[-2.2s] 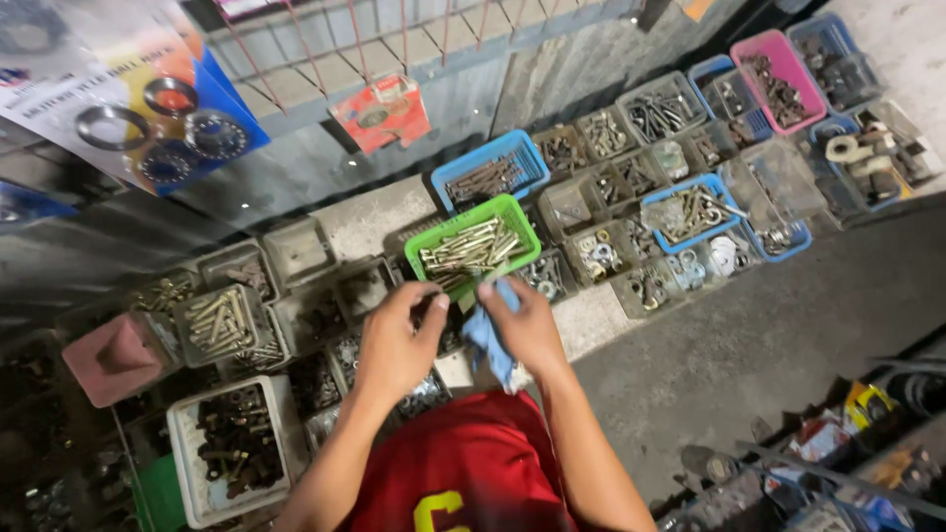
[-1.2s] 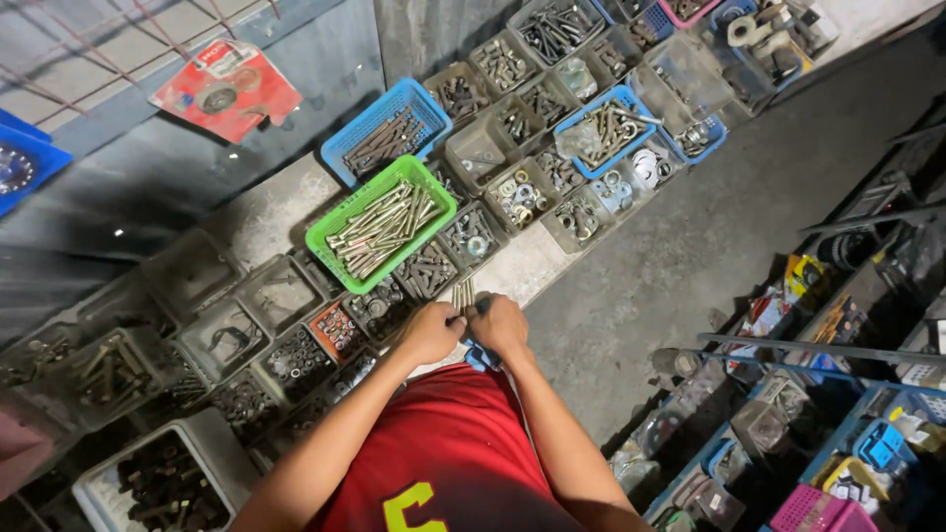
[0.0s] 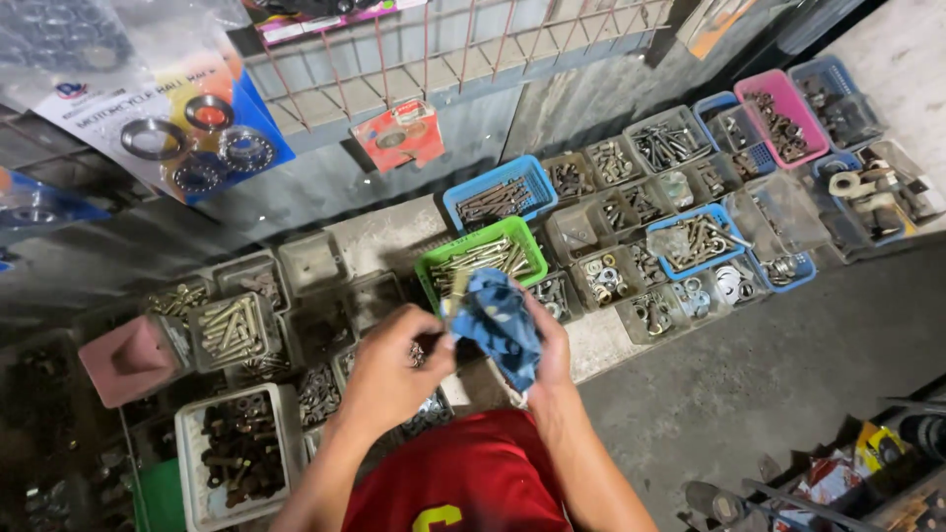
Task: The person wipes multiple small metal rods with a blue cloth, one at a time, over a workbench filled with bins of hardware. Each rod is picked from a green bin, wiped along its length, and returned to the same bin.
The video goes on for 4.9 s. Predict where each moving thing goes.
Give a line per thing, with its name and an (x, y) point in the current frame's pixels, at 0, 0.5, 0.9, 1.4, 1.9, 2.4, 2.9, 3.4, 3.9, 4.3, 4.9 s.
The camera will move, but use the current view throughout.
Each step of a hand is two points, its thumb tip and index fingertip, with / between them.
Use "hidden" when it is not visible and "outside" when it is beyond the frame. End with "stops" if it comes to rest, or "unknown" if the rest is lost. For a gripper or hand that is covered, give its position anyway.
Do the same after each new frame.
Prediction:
blue cloth: (498, 321) (477, 350) (487, 353) (481, 359) (487, 343) (493, 341) (509, 329) (509, 325) (489, 346) (494, 360) (493, 355)
small metal rod: (455, 299) hidden hidden hidden (459, 349) (464, 347) (473, 337) (471, 335) hidden hidden hidden
left hand: (452, 343)/(439, 331) (458, 359)/(461, 317) (467, 362)/(465, 343) (462, 358)/(465, 373) (468, 354)/(458, 348) (467, 358)/(455, 345) (465, 361)/(458, 341) (456, 356)/(460, 349) (461, 350)/(471, 327) (472, 364)/(477, 374) (475, 366)/(466, 355)
right hand: (529, 297)/(505, 279) (483, 330)/(476, 329) (487, 337)/(479, 334) (488, 334)/(480, 335) (487, 328)/(482, 336) (499, 321)/(492, 320) (520, 307)/(508, 301) (519, 307)/(502, 298) (482, 337)/(482, 333) (484, 362)/(487, 334) (491, 356)/(479, 325)

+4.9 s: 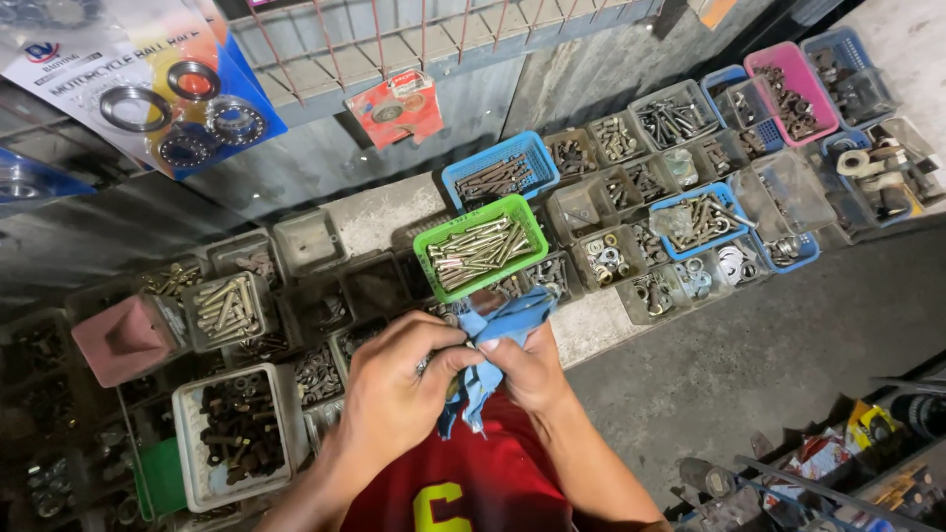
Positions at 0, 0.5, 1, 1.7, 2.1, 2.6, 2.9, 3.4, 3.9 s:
blue cloth: (491, 344) (491, 345) (502, 334) (479, 338) (499, 328) (519, 357) (518, 324) (502, 362) (514, 338)
small metal rod: hidden hidden (472, 339) (455, 345) (463, 337) (475, 335) (480, 310) (474, 309) hidden
left hand: (472, 355)/(462, 344) (472, 359)/(469, 350) (449, 362)/(453, 352) (443, 353)/(443, 378) (454, 359)/(442, 347) (463, 351)/(457, 336) (465, 332)/(461, 307) (467, 326)/(468, 314) (482, 329)/(487, 319)
right hand: (489, 345)/(477, 313) (485, 343)/(477, 333) (512, 315)/(505, 299) (489, 316)/(476, 328) (515, 299)/(505, 328) (525, 327)/(518, 332) (525, 296)/(521, 302) (501, 339)/(499, 336) (517, 311)/(514, 307)

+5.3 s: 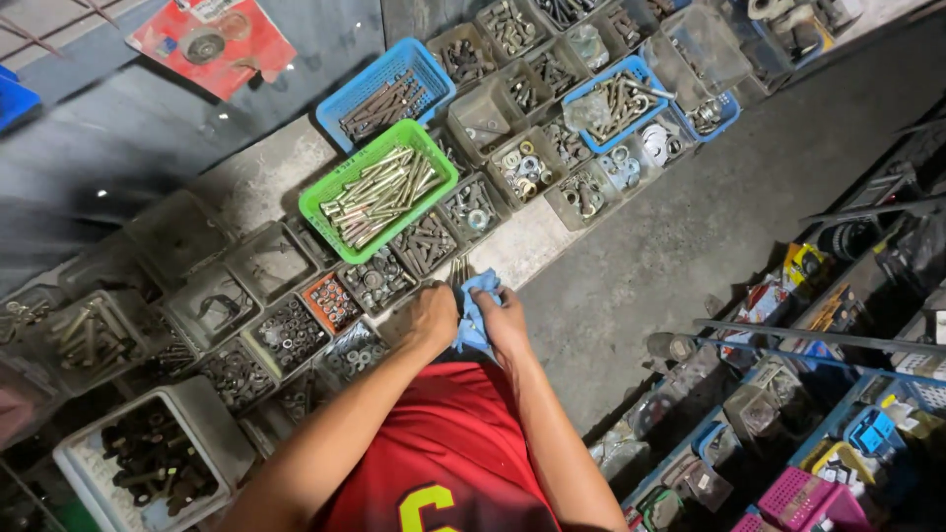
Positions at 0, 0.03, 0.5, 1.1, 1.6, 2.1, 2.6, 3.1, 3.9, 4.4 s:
blue cloth: (475, 310) (475, 309) (483, 319) (432, 285) (391, 299) (391, 308) (383, 318) (407, 303) (417, 283) (422, 282)
small metal rod: (451, 275) (452, 274) (448, 308) (435, 266) (386, 257) (389, 265) (362, 286) (366, 309) (370, 296) (365, 300)
left hand: (444, 286)/(442, 303) (445, 294)/(440, 302) (450, 326)/(434, 323) (415, 296)/(409, 283) (350, 323)/(346, 307) (360, 339)/(339, 295) (348, 333)/(330, 298) (359, 350)/(327, 306) (351, 336)/(337, 323) (356, 330)/(335, 313)
right hand: (469, 291)/(480, 289) (469, 291)/(481, 290) (513, 287)/(499, 294) (453, 272)/(433, 281) (390, 289)/(384, 284) (384, 306)/(377, 298) (377, 303)/(370, 295) (402, 291)/(386, 273) (423, 261)/(405, 249) (432, 261)/(421, 260)

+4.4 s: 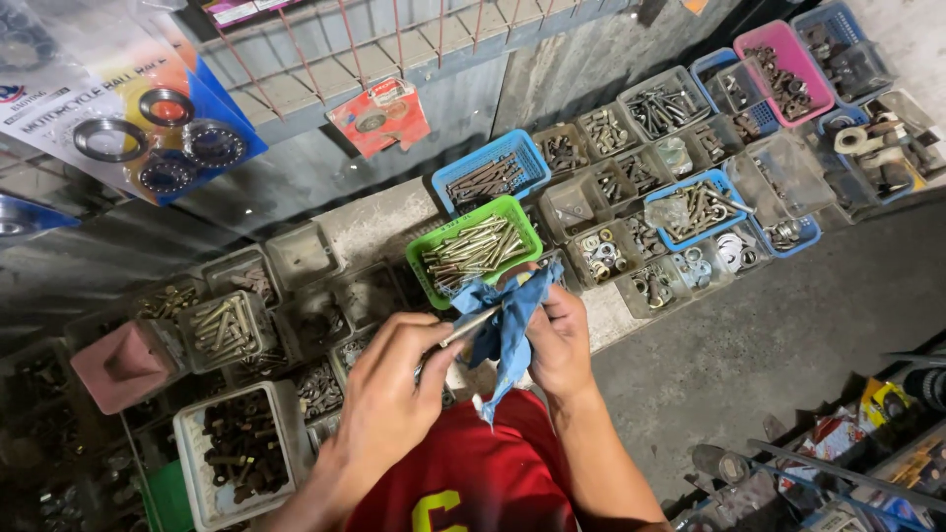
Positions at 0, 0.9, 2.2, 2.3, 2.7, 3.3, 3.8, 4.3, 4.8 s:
blue cloth: (510, 322) (501, 325) (479, 330) (481, 330) (482, 335) (479, 336) (481, 355) (484, 344) (492, 322)
small metal rod: (470, 327) (463, 323) (484, 303) (490, 303) (496, 307) (498, 308) (504, 324) (493, 314) (467, 339)
left hand: (458, 350)/(446, 332) (458, 340)/(443, 328) (462, 340)/(458, 315) (467, 345)/(459, 319) (458, 344)/(461, 337) (454, 355)/(449, 332) (458, 347)/(461, 383) (460, 361)/(453, 340) (459, 364)/(454, 339)
right hand: (522, 306)/(511, 304) (515, 303)/(498, 296) (482, 316)/(464, 309) (487, 316)/(467, 307) (477, 330)/(465, 323) (476, 336)/(462, 324) (470, 354)/(461, 332) (480, 339)/(465, 321) (505, 313)/(491, 308)

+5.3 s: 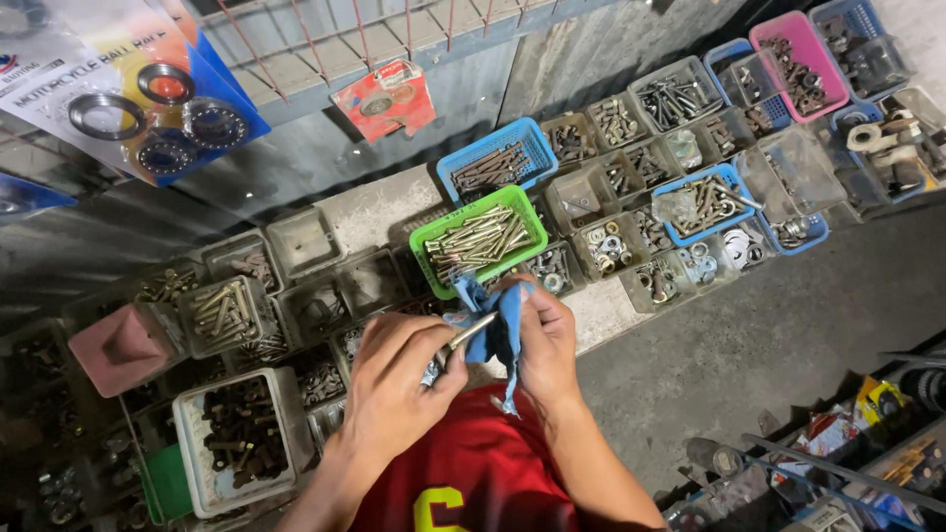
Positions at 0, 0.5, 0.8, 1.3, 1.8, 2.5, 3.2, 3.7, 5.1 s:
blue cloth: (498, 321) (464, 381) (477, 369) (508, 321) (556, 362) (553, 390) (508, 326) (463, 296) (453, 282)
small metal rod: (470, 332) (442, 334) (442, 327) hidden hidden hidden hidden hidden hidden
small metal rod: hidden (530, 330) (530, 330) (530, 330) (530, 330) (530, 330) (484, 271) hidden hidden
left hand: (456, 350)/(455, 333) (435, 329)/(437, 305) (429, 322)/(437, 315) (478, 308)/(479, 292) (501, 337)/(499, 329) (522, 359)/(521, 357) (489, 313)/(483, 303) (455, 324)/(464, 299) (423, 295)/(434, 269)
right hand: (518, 294)/(493, 302) (459, 353)/(448, 356) (488, 348)/(463, 326) (509, 282)/(499, 284) (559, 332)/(554, 328) (544, 351)/(553, 359) (512, 297)/(510, 287) (468, 308)/(468, 315) (449, 285)/(455, 280)

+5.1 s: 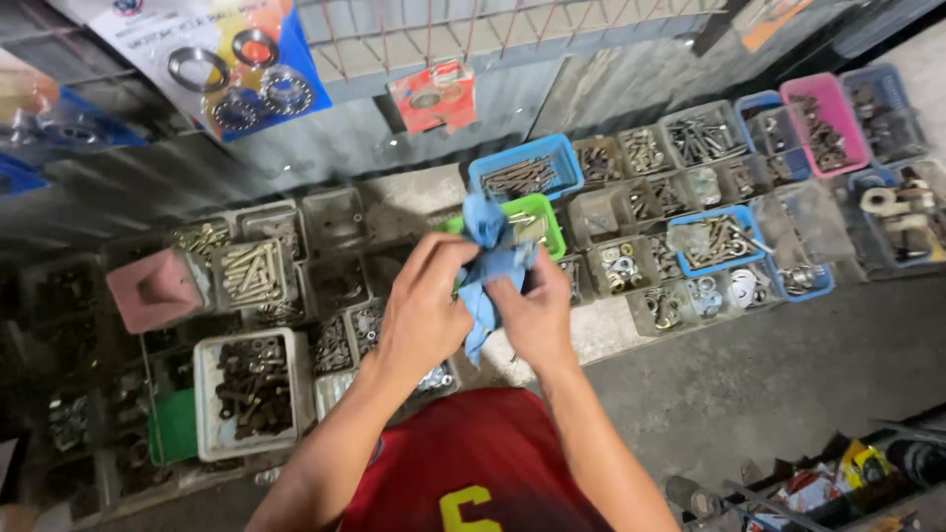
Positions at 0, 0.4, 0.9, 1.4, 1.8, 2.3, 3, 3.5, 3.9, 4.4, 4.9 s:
blue cloth: (489, 270) (484, 291) (490, 291) (479, 286) (485, 286) (507, 287) (520, 287) (516, 295) (493, 303) stops
small metal rod: hidden hidden hidden hidden (462, 299) (484, 300) (499, 298) (496, 307) (485, 302) (471, 296) (469, 308)
left hand: (463, 276)/(480, 251) (447, 303)/(468, 269) (464, 300)/(477, 299) (460, 297)/(463, 273) (455, 315)/(455, 312) (460, 310)/(467, 330) (490, 315)/(482, 321) (480, 318)/(479, 340) (466, 302)/(475, 299) (463, 310)/(458, 294) (466, 323)/(470, 307)
right hand: (485, 273)/(492, 268) (474, 290)/(481, 287) (497, 291)/(489, 302) (485, 281)/(480, 284) (496, 283)/(485, 292) (528, 275)/(513, 294) (532, 284)/(523, 296) (531, 295)/(521, 303) (490, 307)/(487, 307) (504, 301)/(499, 302) (496, 304)/(491, 304)

